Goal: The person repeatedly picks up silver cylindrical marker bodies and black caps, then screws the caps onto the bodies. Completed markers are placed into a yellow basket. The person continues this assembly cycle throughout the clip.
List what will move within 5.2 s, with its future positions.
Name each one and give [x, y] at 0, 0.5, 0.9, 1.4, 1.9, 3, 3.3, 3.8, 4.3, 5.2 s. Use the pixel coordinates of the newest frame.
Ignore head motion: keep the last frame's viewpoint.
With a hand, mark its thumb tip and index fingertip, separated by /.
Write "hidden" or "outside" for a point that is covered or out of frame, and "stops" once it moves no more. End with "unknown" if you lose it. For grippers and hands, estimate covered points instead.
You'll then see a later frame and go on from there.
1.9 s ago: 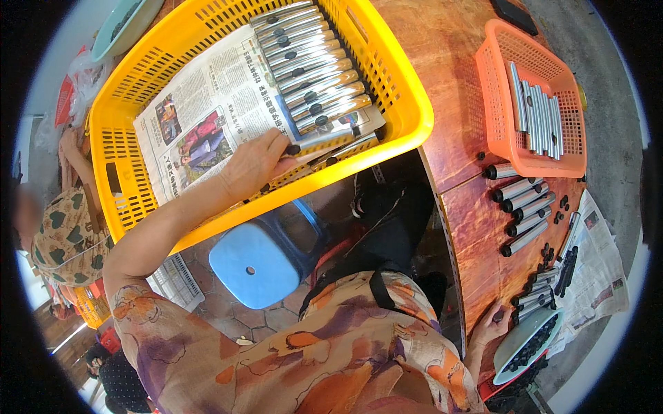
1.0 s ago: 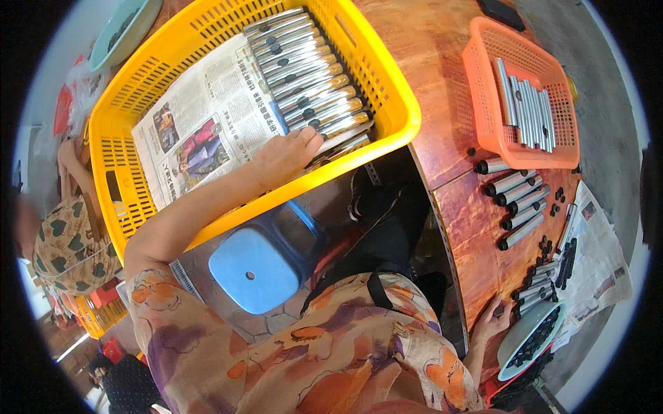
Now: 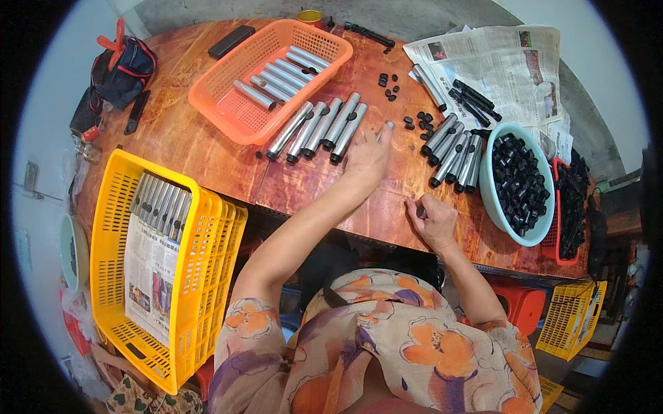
silver marker with black cap: [383, 137] [142, 227] [133, 250] [188, 228] [206, 227] [207, 232] [209, 230] [205, 234] [200, 231] [200, 231]
small black oval plastic piece: [421, 211] [432, 211] [440, 206] [450, 205] [454, 204] [455, 202] [452, 203] [458, 200] stops
left hand: [378, 150]/[378, 125] [121, 237]/[134, 195] [140, 254]/[143, 238] [194, 234]/[192, 231] [214, 247]/[208, 231] [215, 260]/[221, 265] [216, 254]/[224, 259] [206, 256]/[214, 261] [209, 252]/[219, 261] [198, 256]/[202, 255]
right hand: [411, 203]/[424, 211] [419, 200]/[431, 210] [426, 196]/[436, 205] [437, 196]/[443, 199] [440, 193]/[448, 198] [440, 192]/[447, 191] [437, 192]/[444, 192] [443, 190]/[449, 190] stops

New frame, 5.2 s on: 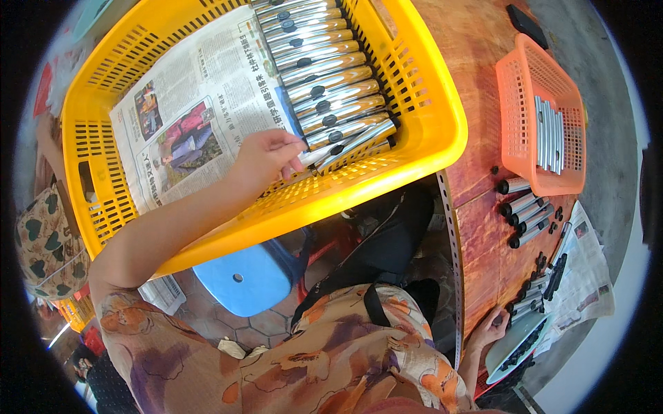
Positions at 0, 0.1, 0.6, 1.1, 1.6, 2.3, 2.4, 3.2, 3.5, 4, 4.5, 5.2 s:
silver marker with black cap: [530, 234] [530, 234] [530, 234] [530, 234] [530, 234] [530, 234] [530, 234] [530, 234] [530, 234] [530, 234] [526, 233] [523, 289]
small black oval plastic piece: [497, 321] [496, 321] [495, 321] [494, 318] [493, 316] [491, 316] [491, 316] [491, 315] [492, 316] [492, 314] [508, 300] [538, 272]
left hand: [300, 149]/[300, 147] [321, 154]/[320, 136] [346, 159]/[383, 130] [358, 140]/[377, 100] [356, 113]/[361, 69] [347, 75]/[342, 38] [346, 77]/[338, 40] [339, 49]/[328, 11] [330, 31]/outside [267, 1]/outside outside [503, 250]/[539, 249]
right hand: [499, 308]/[496, 311] [498, 307]/[495, 311] [500, 306]/[495, 311] [497, 305]/[493, 312] [497, 304]/[492, 310] [496, 303]/[492, 310] [496, 303]/[491, 310] [496, 303]/[491, 311] [497, 304]/[492, 312] [494, 301]/[491, 307] [532, 233]/[534, 236] [529, 270]/[526, 262]

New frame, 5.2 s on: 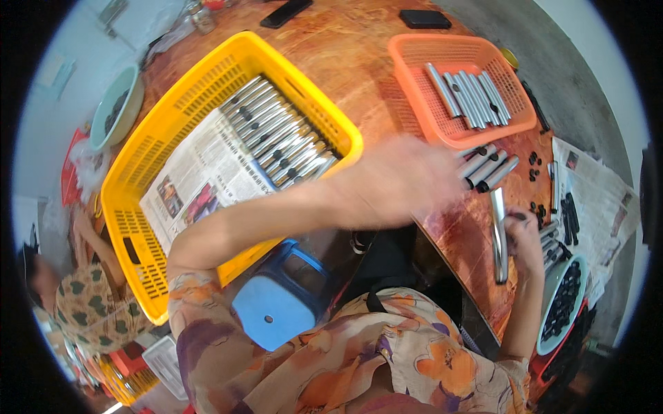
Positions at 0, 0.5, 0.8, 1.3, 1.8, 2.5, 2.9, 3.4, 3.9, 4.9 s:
silver marker with black cap: [499, 236] [271, 73] [227, 94] [230, 91] [234, 89] [240, 98] [228, 79] [244, 106] [235, 92] [240, 85]
small black oval plastic piece: [517, 216] [488, 223] [488, 258] [486, 264] stops
left hand: [426, 203]/[459, 187] [257, 98]/[253, 87] [220, 106]/[212, 102] [228, 106]/[219, 101] [227, 106]/[223, 98] [221, 106]/[219, 98] [229, 101]/[221, 99] [220, 108]/[224, 99] [227, 106]/[213, 104] [218, 98]/[208, 104]
right hand: [505, 218]/[501, 214] [470, 215]/[466, 219] [481, 248]/[488, 252] stops

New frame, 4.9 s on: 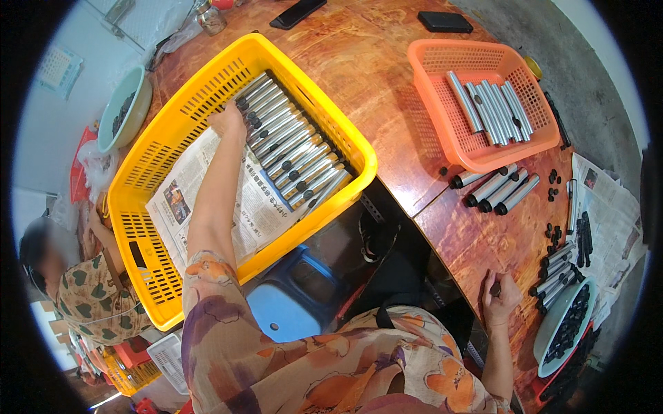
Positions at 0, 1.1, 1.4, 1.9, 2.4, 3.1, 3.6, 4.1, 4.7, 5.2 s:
small black oval plastic piece: [495, 289] [497, 288] [498, 291] [501, 291] [505, 292] [511, 296] [508, 298] [503, 295] stops
left hand: [230, 101]/[219, 107] [267, 104]/[249, 86] [240, 135]/[230, 119] [235, 128]/[224, 115] [224, 105]/[239, 100] [303, 179]/[306, 169] [314, 215]/[323, 189] [321, 212]/[324, 181] [324, 206]/[328, 175] [323, 192]/[319, 154]
right hand: [495, 272]/[496, 280] [497, 271]/[499, 277] [497, 273]/[498, 279] [499, 273]/[500, 280] [501, 276]/[501, 285] [508, 278]/[508, 285] [505, 278]/[506, 287] [500, 276]/[501, 285] stops

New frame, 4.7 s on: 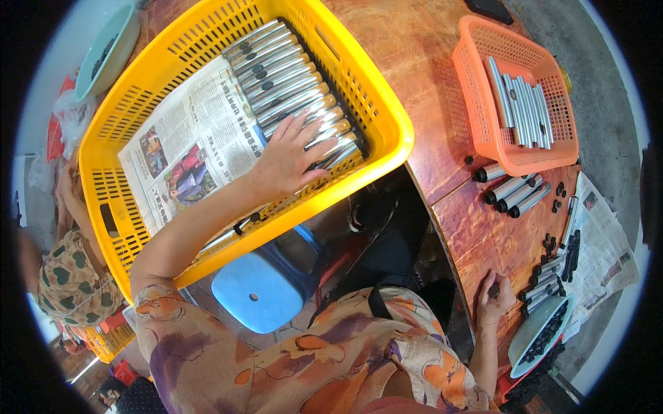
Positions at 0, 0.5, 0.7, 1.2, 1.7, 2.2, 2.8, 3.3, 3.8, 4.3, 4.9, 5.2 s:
pair of silver markers with black caps: [524, 197] [524, 197] [524, 197] [524, 197] [524, 197] [524, 197] [527, 190] [512, 191] [408, 29] [187, 82] [185, 82] [194, 88]
small black oval plastic piece: [493, 291] [492, 289] [492, 289] [490, 288] [491, 287] [486, 285] [482, 275] [482, 276] [485, 278] [488, 281] stops
left hand: [325, 174]/[335, 139] [327, 158]/[329, 114] [320, 132]/[313, 89] [314, 94]/[297, 65] [309, 62]/[286, 62] [286, 31]/[268, 20] [527, 212]/[539, 188] [517, 195]/[519, 180] [461, 42]/[442, 38] [176, 70]/[178, 70] [168, 82]/[171, 92] [175, 90]/[185, 86]
right hand: [494, 272]/[494, 280] [493, 272]/[493, 279] [493, 272]/[494, 279] [493, 270]/[493, 278] [493, 269]/[493, 279] [489, 268]/[490, 277] [486, 264]/[488, 275] [485, 262]/[488, 274] [488, 264]/[490, 275] stops

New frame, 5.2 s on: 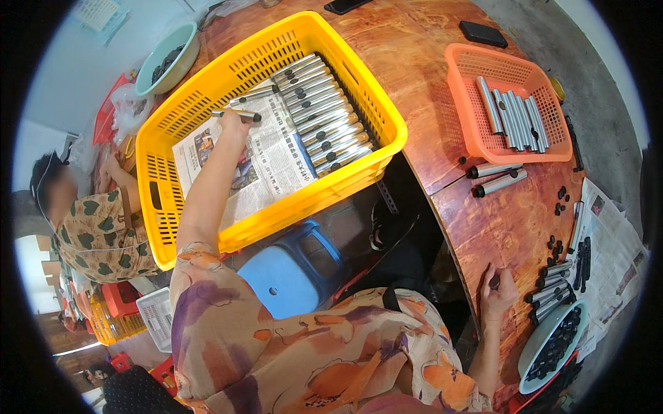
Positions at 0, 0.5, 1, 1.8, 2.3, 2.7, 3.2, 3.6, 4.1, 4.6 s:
silver marker with black cap: [499, 183] [499, 183] [499, 183] [499, 183] [497, 196] [456, 116] [255, 101] [255, 96] [273, 116] [273, 116]
silver marker with black cap: [494, 169] [494, 169] [494, 169] [494, 169] [494, 169] [494, 169] [494, 169] [494, 169] [494, 169] [497, 203]
small black oval plastic piece: [494, 282] [495, 282] [495, 283] [490, 280] [490, 276] [493, 277] [493, 280] [493, 281] [488, 276] [485, 268]
left hand: [227, 104]/[235, 102] [247, 106]/[242, 99] [261, 99]/[256, 88] [372, 65]/[377, 46] [498, 199]/[504, 199] [433, 121]/[464, 102] [257, 100]/[256, 92] [267, 93]/[270, 84] [465, 162]/[485, 168] [490, 200]/[503, 202]

